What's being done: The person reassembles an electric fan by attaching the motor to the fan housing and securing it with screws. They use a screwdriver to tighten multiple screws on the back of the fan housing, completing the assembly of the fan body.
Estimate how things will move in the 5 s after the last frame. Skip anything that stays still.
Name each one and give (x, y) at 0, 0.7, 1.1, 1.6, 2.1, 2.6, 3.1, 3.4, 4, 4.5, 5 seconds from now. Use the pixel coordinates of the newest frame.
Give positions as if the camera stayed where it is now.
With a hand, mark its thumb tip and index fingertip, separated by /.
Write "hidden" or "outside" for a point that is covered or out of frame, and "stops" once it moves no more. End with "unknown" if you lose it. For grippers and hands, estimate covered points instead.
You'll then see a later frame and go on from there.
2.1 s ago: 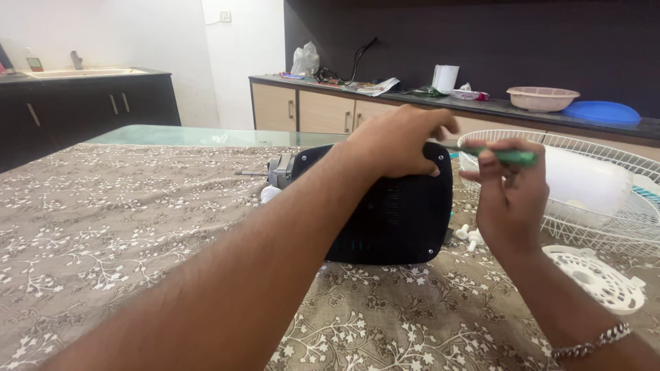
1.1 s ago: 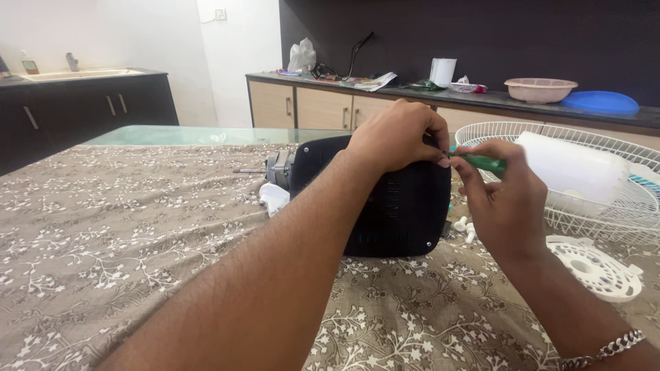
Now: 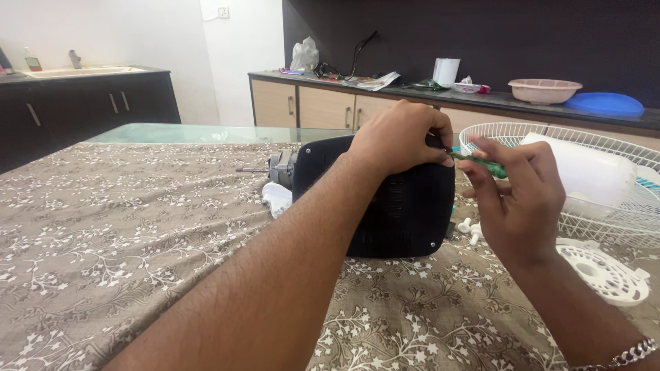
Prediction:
green screwdriver: (480, 163) (471, 157) (476, 156) (474, 156) (475, 153) (475, 151) (470, 153) (471, 155) (466, 154) (472, 153) (498, 177)
right hand: (468, 162)/(471, 142) (462, 163)/(470, 137) (464, 162)/(481, 124) (461, 161)/(469, 134) (455, 177)/(449, 154) (477, 160)/(474, 141) (467, 162)/(468, 150) (476, 164)/(475, 149) (468, 158)/(470, 142) (469, 159)/(478, 141) (510, 139)/(507, 127)

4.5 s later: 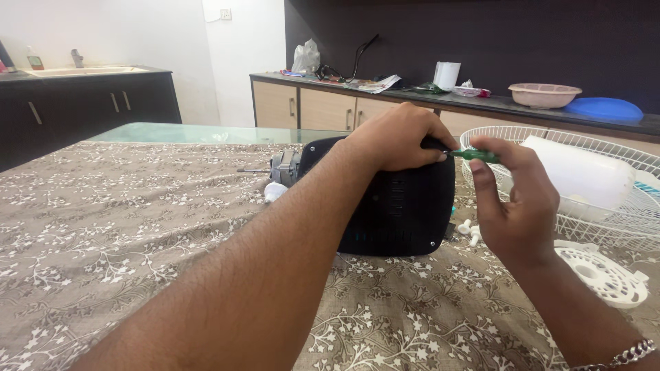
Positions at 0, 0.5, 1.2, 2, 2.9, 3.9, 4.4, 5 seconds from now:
black and turquoise fan base: (379, 196) (380, 193) (382, 194) (377, 191) (377, 191) (379, 151) (363, 151) (364, 151)
green screwdriver: (473, 155) (499, 180) (459, 194) (520, 214) (494, 268) (459, 197) (485, 172) (480, 192)
left hand: (442, 159)/(456, 148) (449, 163)/(440, 147) (454, 155)/(441, 143) (482, 194)/(482, 186) (373, 183)/(328, 163) (390, 185)/(393, 190) (405, 192)/(383, 181) (410, 199)/(380, 183)
right hand: (471, 161)/(480, 143) (511, 142)/(508, 130) (430, 186)/(428, 195) (494, 192)/(470, 208) (470, 282)/(471, 278) (435, 188)/(430, 206) (479, 176)/(473, 174) (459, 192)/(478, 187)

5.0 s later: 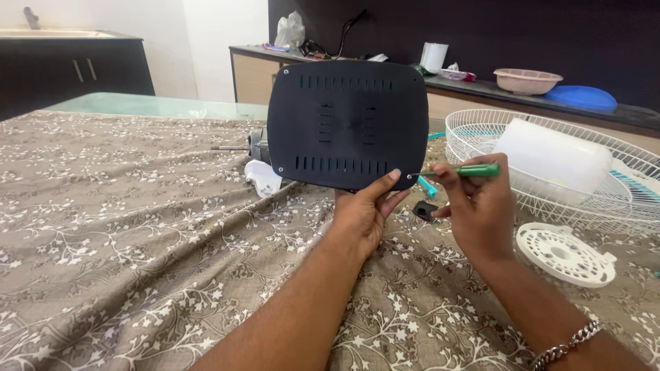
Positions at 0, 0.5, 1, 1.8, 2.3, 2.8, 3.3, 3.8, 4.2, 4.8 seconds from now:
green screwdriver: (464, 171) (460, 174) (452, 178) (447, 173) (444, 169) (432, 175) (438, 174) stops
right hand: (444, 171)/(463, 166) (437, 174)/(451, 168) (426, 176)/(440, 172) (422, 176)/(441, 169) (429, 167)/(430, 133) (423, 178)/(422, 157) (430, 182)/(429, 158) (432, 182)/(436, 165) (424, 188)/(422, 170) (428, 190)/(434, 166)

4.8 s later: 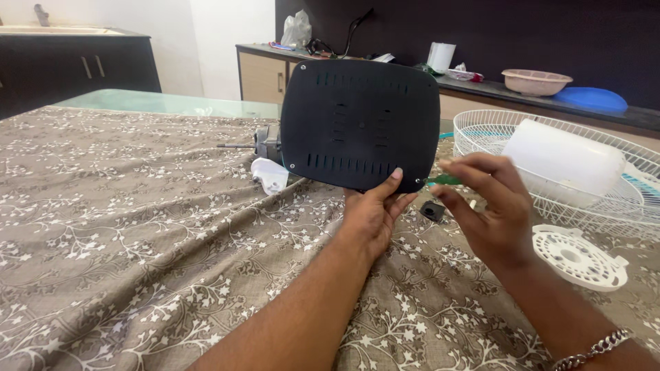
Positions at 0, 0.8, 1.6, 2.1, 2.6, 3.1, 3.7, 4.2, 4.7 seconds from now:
black and turquoise fan base: (360, 126) (354, 124) (357, 127) (356, 127) (356, 129) (362, 131) (372, 131) stops
green screwdriver: (445, 179) (449, 176) (446, 177) (454, 174) (469, 176) (436, 183) (439, 189) (440, 191) (436, 194)
left hand: (397, 174)/(367, 165) (404, 179)/(374, 162) (405, 181)/(371, 165) (405, 182)/(371, 164) (392, 171)/(391, 171) (373, 163)/(387, 170) (366, 162)/(385, 174) stops
right hand: (437, 192)/(443, 167) (450, 189)/(451, 169) (438, 190)/(444, 170) (442, 176)/(449, 153) (431, 175)/(442, 167) (414, 187)/(433, 187) (417, 193)/(429, 187) (416, 199)/(433, 195) (419, 203)/(419, 185)

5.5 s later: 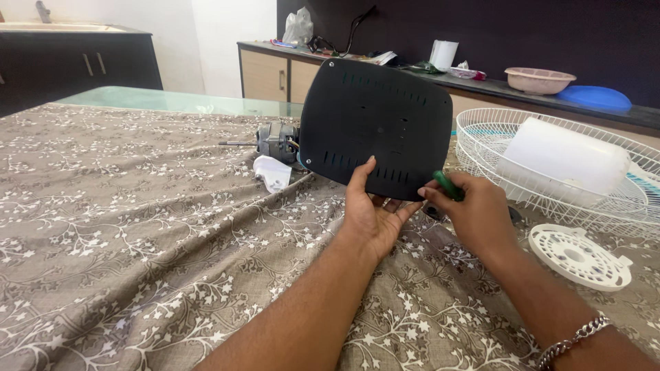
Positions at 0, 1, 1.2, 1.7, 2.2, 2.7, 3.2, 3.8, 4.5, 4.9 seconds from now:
black and turquoise fan base: (376, 129) (377, 129) (377, 130) (378, 134) (384, 142) (386, 144) (362, 159) (374, 124) (369, 126) (376, 133)
green screwdriver: (448, 185) (439, 189) (444, 189) (467, 203) (464, 237) (483, 147) (345, 190) (355, 226) (352, 230) (358, 233)
small silver screw: (308, 161) (308, 161) (308, 161) (308, 161) (308, 161) (308, 161) (308, 161) (308, 161) (308, 161) (329, 197)
left hand: (369, 161)/(386, 172) (371, 161)/(388, 173) (371, 162)/(388, 172) (337, 155)/(368, 171) (336, 153)/(370, 168) (350, 152)/(332, 150) (302, 153)/(304, 169) (326, 145)/(327, 156) (321, 153)/(331, 161) (330, 157)/(334, 163)
right hand: (424, 194)/(431, 191) (421, 198)/(432, 183) (423, 196)/(433, 196) (455, 220)/(455, 222) (452, 250)/(450, 254) (500, 106)/(466, 139) (345, 192)/(334, 188) (343, 196)/(339, 212) (340, 205)/(320, 214) (342, 206)/(324, 213)

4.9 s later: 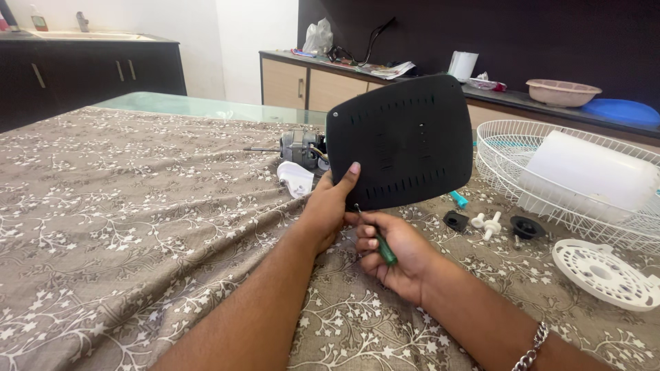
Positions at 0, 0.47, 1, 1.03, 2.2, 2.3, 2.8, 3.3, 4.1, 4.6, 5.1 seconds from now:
black and turquoise fan base: (400, 142) (406, 161) (412, 162) (413, 161) (405, 150) (404, 146) (402, 144) (402, 145) (411, 150) stops
left hand: (354, 164)/(357, 171) (365, 175)/(357, 179) (369, 174)/(360, 180) (368, 173)/(361, 180) (353, 168)/(358, 173) (351, 166)/(356, 170) (348, 165)/(355, 167) (351, 166)/(356, 171) (363, 171)/(359, 173) stops
right hand: (365, 213)/(347, 219) (369, 217)/(359, 221) (372, 214)/(378, 240) (370, 215)/(373, 238) (369, 207)/(351, 218) (370, 205)/(354, 217) (368, 204)/(362, 212) (366, 205)/(362, 213) (367, 211)/(363, 215) (363, 214)/(372, 227) (369, 221)/(366, 232)

